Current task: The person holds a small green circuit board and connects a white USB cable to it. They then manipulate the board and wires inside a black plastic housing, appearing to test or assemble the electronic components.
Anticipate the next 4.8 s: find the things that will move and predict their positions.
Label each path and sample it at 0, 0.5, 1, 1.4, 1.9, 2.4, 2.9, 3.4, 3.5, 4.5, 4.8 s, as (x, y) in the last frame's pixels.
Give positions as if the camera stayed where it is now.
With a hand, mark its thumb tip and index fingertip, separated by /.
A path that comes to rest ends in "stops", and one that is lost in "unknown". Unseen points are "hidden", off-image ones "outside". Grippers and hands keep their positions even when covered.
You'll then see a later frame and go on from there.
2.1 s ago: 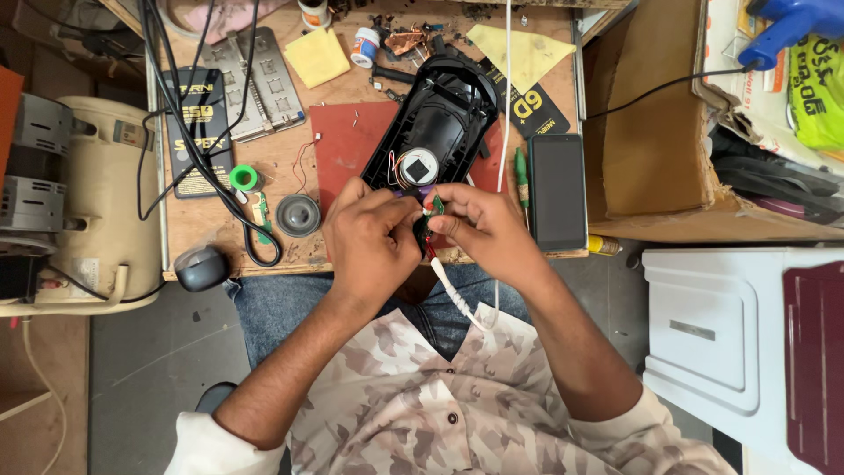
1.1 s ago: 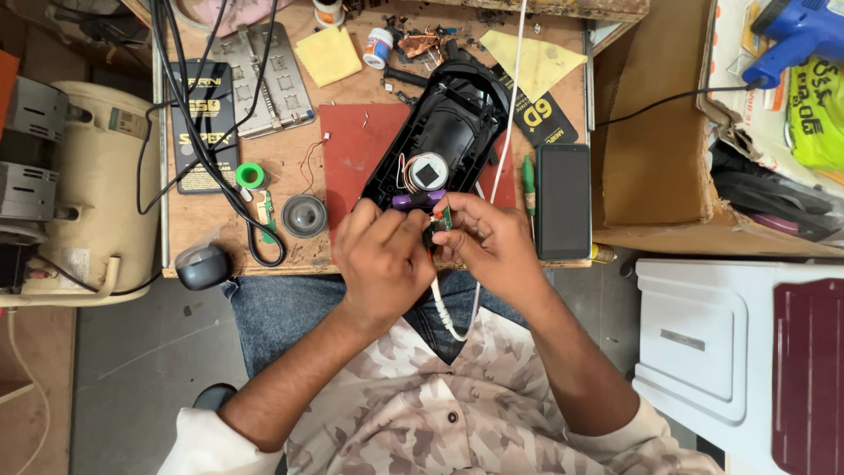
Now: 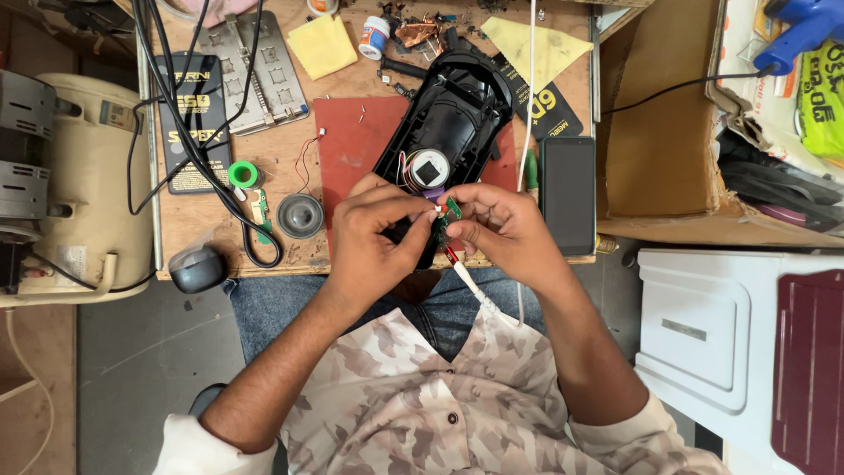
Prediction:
small green circuit board: (447, 218) (444, 213) (442, 217) (442, 214) (453, 200) (448, 198) (445, 204) stops
white USB cable with red plug: (480, 296) (469, 304) (491, 292) (488, 293) (508, 267) (494, 269) (490, 280) (485, 285) (484, 286) (496, 271) (497, 270)
left hand: (426, 215)/(428, 208) (426, 213)/(430, 207) (420, 212)/(421, 206) (427, 206)/(429, 198) (425, 156)/(424, 152) (420, 200)/(430, 186) (422, 193)/(395, 165) (419, 195)/(394, 177) (421, 197)/(397, 175) (429, 201)/(408, 178) (430, 202)/(407, 178)
right hand: (452, 228)/(444, 204) (445, 226)/(436, 200) (444, 227)/(433, 188) (445, 222)/(433, 191) (460, 199)/(447, 178) (453, 194)/(440, 175) (447, 204)/(435, 183) (444, 209)/(433, 185) stops

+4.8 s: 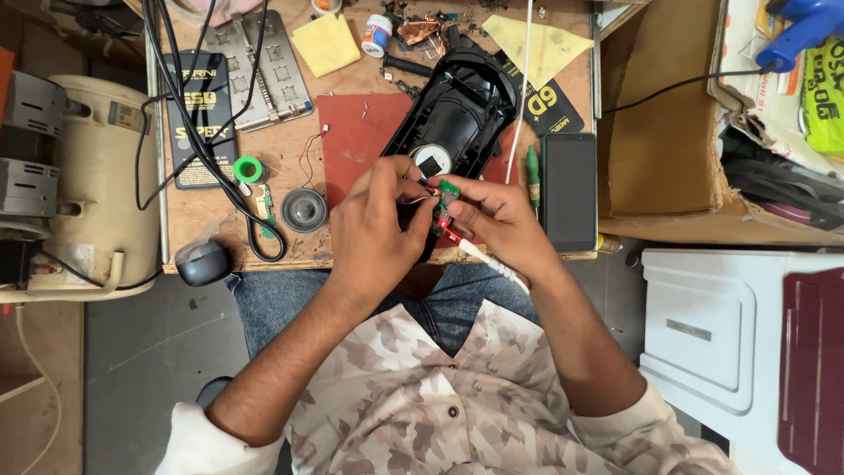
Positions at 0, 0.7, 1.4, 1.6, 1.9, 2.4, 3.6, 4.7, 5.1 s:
small green circuit board: (446, 205) (431, 218) (430, 214) (431, 215) (432, 211) (431, 207) (412, 210) stops
white USB cable with red plug: (498, 268) (492, 275) (491, 274) (490, 274) (481, 285) (437, 307) (440, 294) (446, 291) (448, 293)
left hand: (432, 199)/(409, 176) (420, 225)/(427, 229) (418, 220)/(423, 224) (416, 220)/(423, 224) (418, 220)/(423, 217) (421, 219)/(431, 219) (392, 217)/(415, 222) stops
right hand: (449, 206)/(432, 185) (444, 213)/(424, 192) (439, 231)/(425, 190) (445, 225)/(429, 186) (440, 222)/(429, 187) (431, 223)/(431, 180) (434, 223)/(432, 212) stops

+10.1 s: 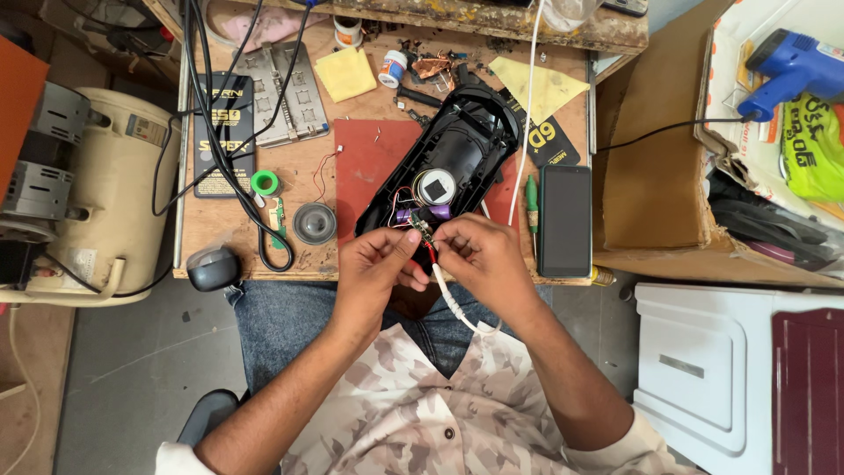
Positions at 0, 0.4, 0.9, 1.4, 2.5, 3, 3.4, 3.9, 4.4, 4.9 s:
small green circuit board: (422, 227) (422, 227) (421, 227) (422, 227) (421, 227) (420, 228) (419, 226) (419, 227) (455, 235) (437, 203)
white USB cable with red plug: (455, 309) (455, 306) (457, 306) (456, 307) (453, 308) (445, 309) (442, 310) (443, 310) (476, 316) (459, 291)
left hand: (413, 236)/(421, 251) (416, 244)/(423, 246) (419, 248)/(423, 242) (422, 253)/(422, 241) (421, 251)/(423, 242) (420, 249)/(420, 243) (418, 249)/(419, 242) (418, 249)/(418, 242) (451, 257)/(453, 251) (435, 231)/(437, 226)
right hand: (441, 246)/(440, 237) (441, 246)/(439, 238) (441, 245)/(438, 237) (440, 244)/(439, 236) (440, 246)/(440, 236) (440, 245)/(439, 235) (439, 246)/(439, 236) (438, 247)/(439, 237) (472, 257)/(468, 246) (454, 229)/(456, 220)

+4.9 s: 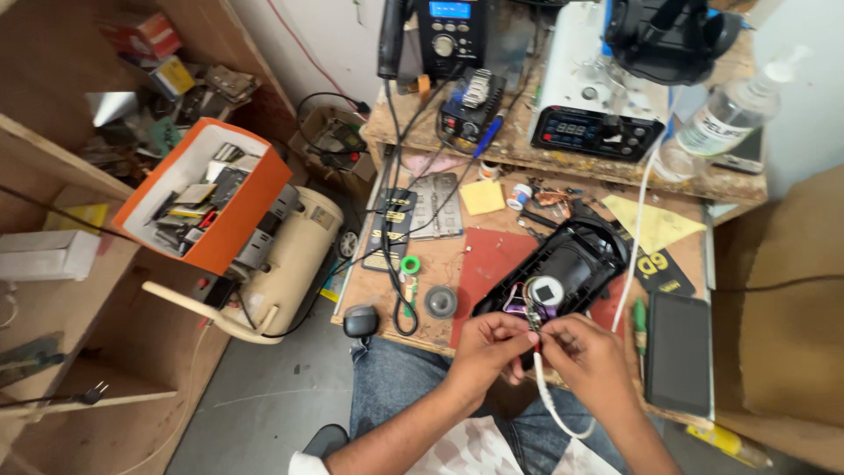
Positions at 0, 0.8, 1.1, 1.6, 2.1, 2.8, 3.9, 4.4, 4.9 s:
small green circuit board: (533, 314) (511, 312) (512, 310) (511, 308) (509, 309) (506, 310) (510, 309) (508, 307) (503, 300)
white USB cable with red plug: (546, 397) (517, 392) (517, 389) (517, 387) (510, 384) (502, 393) (499, 390) (506, 385) (503, 381)
left hand: (530, 338)/(531, 334) (508, 329)/(507, 331) (508, 327)/(508, 332) (505, 323)/(505, 327) (504, 326)/(504, 325) (502, 329)/(498, 329) (502, 328)/(499, 324) (503, 325)/(501, 323) (499, 313)/(496, 319)
right hand: (544, 339)/(547, 332) (524, 335)/(526, 331) (523, 332)/(526, 327) (523, 331)/(526, 325) (521, 331)/(524, 323) (519, 333)/(523, 325) (519, 334)/(525, 324) (517, 331)/(524, 322) (512, 325)/(521, 316)

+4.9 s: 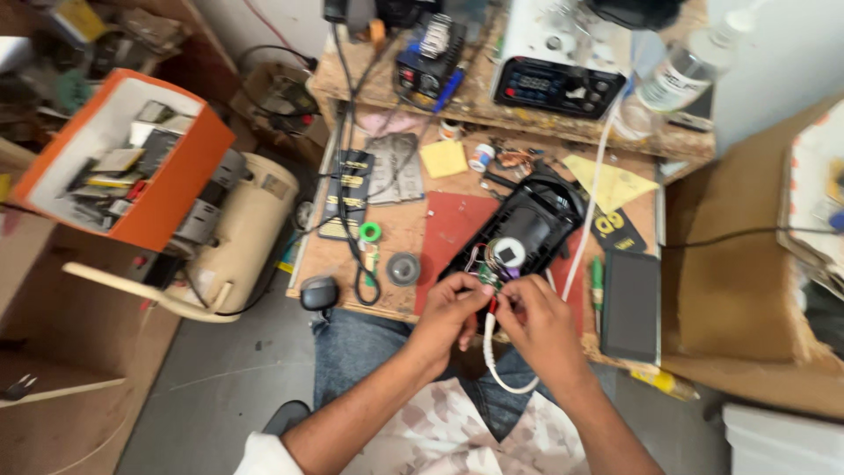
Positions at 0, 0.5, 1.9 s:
white USB cable with red plug: (489, 356) (487, 350) (514, 348)
left hand: (487, 289)/(484, 296) (483, 283)/(488, 292) (453, 282)/(455, 268)
right hand: (500, 301)/(508, 292) (508, 294)/(512, 284) (513, 282)/(517, 267)

